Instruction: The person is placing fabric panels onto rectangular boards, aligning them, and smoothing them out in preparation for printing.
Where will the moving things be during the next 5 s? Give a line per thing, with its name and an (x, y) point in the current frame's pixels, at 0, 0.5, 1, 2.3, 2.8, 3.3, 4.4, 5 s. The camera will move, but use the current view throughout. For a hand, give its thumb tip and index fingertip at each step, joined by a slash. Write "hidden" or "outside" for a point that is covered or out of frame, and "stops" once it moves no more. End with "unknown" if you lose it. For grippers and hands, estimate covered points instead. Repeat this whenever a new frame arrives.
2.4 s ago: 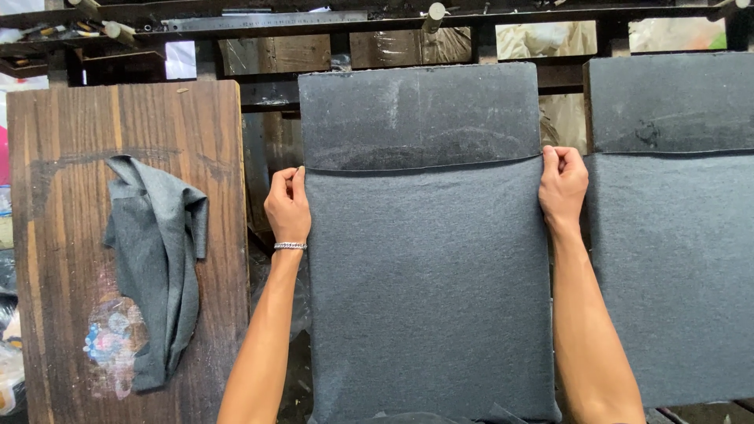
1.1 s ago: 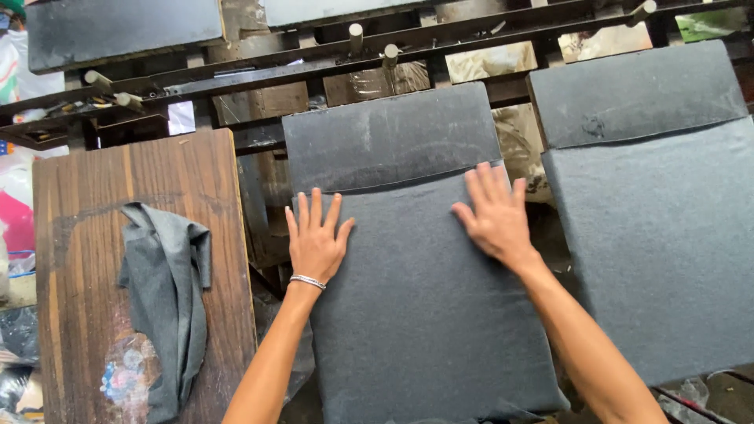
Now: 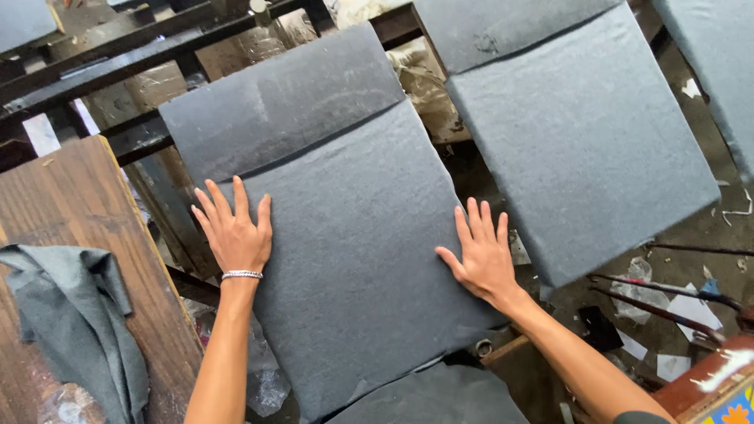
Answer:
grey fabric panel: (77, 330) (77, 330) (77, 330) (33, 364) outside outside (60, 297) (120, 364)
left hand: (267, 200)/(236, 180) (390, 336)/(364, 309) (357, 423)/(313, 421) outside unknown
right hand: (437, 250)/(457, 209) (418, 309)/(434, 265) (300, 414)/(288, 361) outside unknown

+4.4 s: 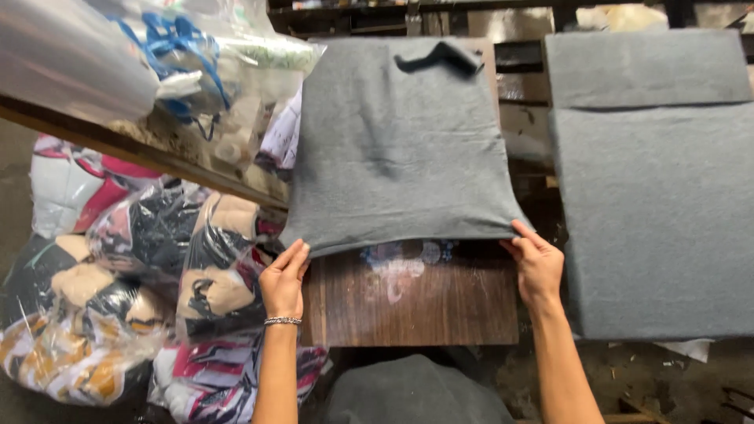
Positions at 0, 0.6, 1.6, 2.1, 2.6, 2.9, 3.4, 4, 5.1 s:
grey fabric panel: (401, 147) (407, 221) (415, 229) (404, 246) (400, 234) (401, 227) stops
left hand: (306, 250)/(297, 240) (306, 342)/(291, 324) (283, 305)/(276, 297) (301, 131)/(299, 137) (298, 123)/(296, 128) (355, 169)/(347, 146) (381, 134)/(363, 107) (352, 173)/(329, 143) (327, 161)/(321, 143)
right hand: (515, 240)/(517, 221) (534, 341)/(537, 330) (542, 306)/(539, 300) (505, 137)/(501, 143) (510, 119)/(505, 125) (437, 172)/(452, 143) (424, 132)/(439, 106) (451, 190)/(471, 160) (402, 154)/(418, 123)

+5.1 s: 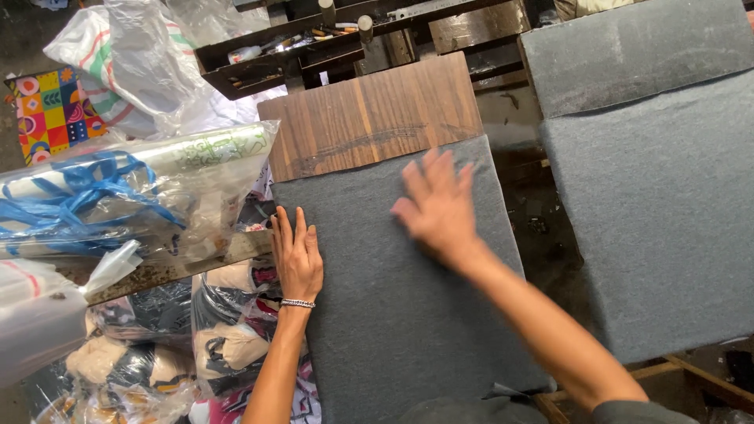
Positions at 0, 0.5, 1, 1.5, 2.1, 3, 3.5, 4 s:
left hand: (311, 231)/(300, 209) (316, 230)/(301, 208) (317, 230)/(296, 209) (434, 369)/(413, 340) outside outside outside outside
right hand: (390, 211)/(401, 173) (435, 185)/(450, 150) (456, 312)/(474, 278) outside outside outside/(685, 422) outside outside

